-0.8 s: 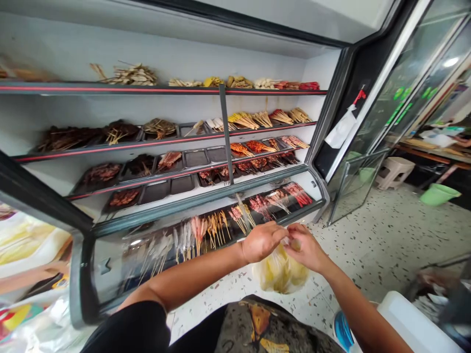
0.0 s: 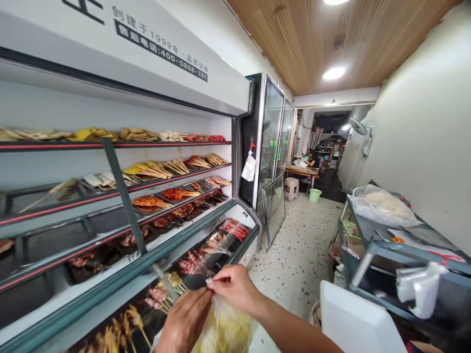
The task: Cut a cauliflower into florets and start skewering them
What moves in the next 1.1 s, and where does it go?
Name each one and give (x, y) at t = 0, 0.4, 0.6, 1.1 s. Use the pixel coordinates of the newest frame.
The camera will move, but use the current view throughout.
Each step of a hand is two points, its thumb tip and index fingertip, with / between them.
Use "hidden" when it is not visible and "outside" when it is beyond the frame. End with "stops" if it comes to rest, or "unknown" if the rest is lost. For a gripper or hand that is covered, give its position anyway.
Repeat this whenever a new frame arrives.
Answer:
clear bag of yellow vegetable skewers: (224, 328) (227, 334) (220, 334) outside
left hand: (204, 307)/(212, 297) (216, 306)/(215, 294) (214, 301)/(213, 311) (213, 315)/(215, 318)
right hand: (208, 286)/(207, 286) (213, 290)/(211, 289) (211, 296)/(207, 294) (214, 319)/(210, 323)

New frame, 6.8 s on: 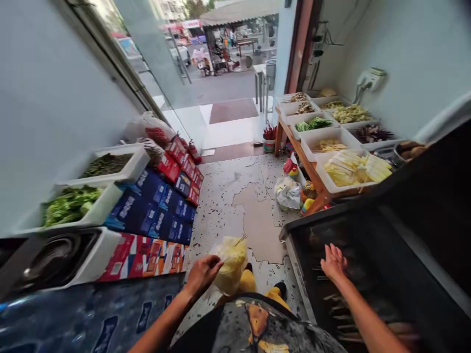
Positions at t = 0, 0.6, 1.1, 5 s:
clear bag of yellow vegetable skewers: (230, 264) (249, 245) (263, 246) hidden
sliding glass display lid: (353, 289) (369, 294) (385, 318) outside
left hand: (224, 262)/(223, 264) (241, 248)/(238, 253) (258, 248)/(253, 254) unknown

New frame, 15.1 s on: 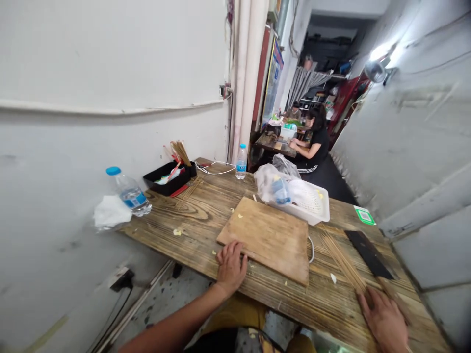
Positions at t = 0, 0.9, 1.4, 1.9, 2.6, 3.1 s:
clear plastic bag with blue wrapper: (272, 185) (273, 183) (274, 182) (253, 226) (263, 219) (276, 218)

